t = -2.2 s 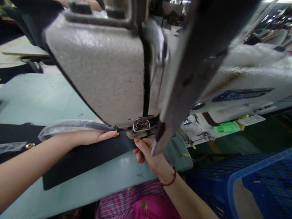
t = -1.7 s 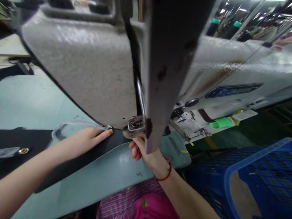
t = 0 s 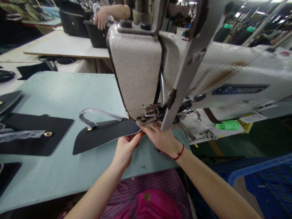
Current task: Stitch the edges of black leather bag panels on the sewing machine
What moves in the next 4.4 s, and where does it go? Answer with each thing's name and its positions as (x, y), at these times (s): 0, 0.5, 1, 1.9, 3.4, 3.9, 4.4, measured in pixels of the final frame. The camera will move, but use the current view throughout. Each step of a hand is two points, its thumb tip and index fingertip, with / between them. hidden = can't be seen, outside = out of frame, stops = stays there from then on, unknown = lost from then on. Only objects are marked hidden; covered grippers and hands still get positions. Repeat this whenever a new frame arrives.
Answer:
black leather panel with wrapped handle: (108, 133) (108, 133) (109, 133) (109, 133) (107, 138) (106, 136) (102, 133)
left hand: (143, 133)/(140, 134) (141, 133)/(140, 140) (141, 134)/(139, 143) (138, 134)/(137, 139) (139, 132)/(137, 140) unknown
right hand: (146, 131)/(143, 129) (145, 132)/(142, 130) (144, 132)/(140, 129) (147, 134)/(142, 139) (144, 131)/(143, 137) (143, 130)/(141, 135) (141, 133)/(138, 136)

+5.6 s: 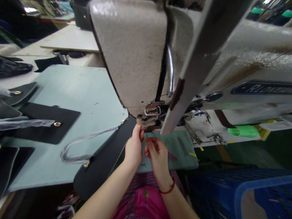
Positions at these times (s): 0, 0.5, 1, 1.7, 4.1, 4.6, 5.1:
black leather panel with wrapped handle: (107, 158) (102, 155) (121, 169) (125, 174) hidden hidden (117, 181)
right hand: (148, 140)/(146, 143) (133, 129)/(127, 130) (136, 136)/(141, 148) (137, 137)/(141, 149) unknown

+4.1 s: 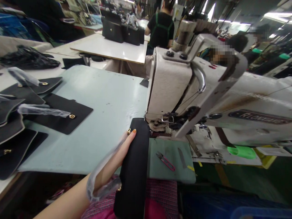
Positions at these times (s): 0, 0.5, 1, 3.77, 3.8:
black leather panel with wrapped handle: hidden hidden (117, 178) (140, 110) (140, 110)
black leather panel with wrapped handle: (58, 113) (58, 113) (58, 113) (122, 158) (119, 154)

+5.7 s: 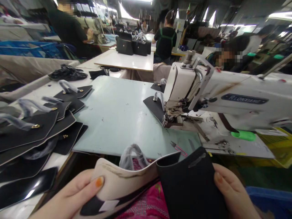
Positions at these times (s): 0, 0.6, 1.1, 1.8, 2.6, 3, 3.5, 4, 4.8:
black leather panel with wrapped handle: (157, 182) (141, 192) (145, 194) (140, 189) (142, 187) (143, 187) (144, 188) (144, 189) (146, 165)
right hand: (212, 165)/(195, 169) (159, 170)/(152, 172) (162, 173)/(155, 180) (156, 169)/(150, 177) (149, 164)/(144, 172) (147, 162)/(139, 168) (144, 161)/(137, 164) (143, 162)/(139, 166) (142, 163)/(141, 166)

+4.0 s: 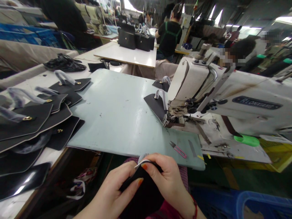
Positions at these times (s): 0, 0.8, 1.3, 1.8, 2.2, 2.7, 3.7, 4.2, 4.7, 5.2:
black leather panel with wrapped handle: (144, 193) (141, 168) (135, 172) (111, 134) (134, 145) (140, 127) (149, 120) (147, 120) (146, 119) (146, 117)
left hand: (139, 177)/(139, 181) (139, 171)/(144, 175) (131, 164)/(134, 165) (129, 165)/(134, 155) (126, 169)/(125, 157) (148, 134)/(146, 132) (160, 117)/(159, 119) (160, 119)/(157, 121) (160, 118)/(158, 119) (158, 118)/(157, 118)
right hand: (143, 164)/(138, 169) (142, 166)/(140, 168) (145, 162)/(141, 165) (151, 153)/(140, 147) (154, 155)/(149, 151) (158, 142)/(152, 147) (167, 123)/(163, 129) (167, 122)/(162, 132) (167, 121)/(160, 131) (164, 119)/(156, 126)

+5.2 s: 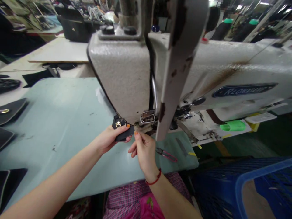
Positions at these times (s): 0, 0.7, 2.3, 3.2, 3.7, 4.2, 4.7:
black leather panel with wrapped handle: (122, 127) (117, 123) (107, 146) (107, 146) (107, 146) (107, 145) (108, 150)
pink thread snips: (167, 155) (167, 155) (170, 152) (127, 134) (165, 150) (173, 155) (173, 155)
left hand: (130, 130)/(131, 129) (131, 134)/(131, 138) unknown
right hand: (136, 131)/(130, 142) (137, 133)/(136, 147) (174, 153)/(170, 151) (131, 136)/(134, 138) (165, 153)/(162, 145) (144, 142)/(147, 153) (145, 148)/(151, 158)

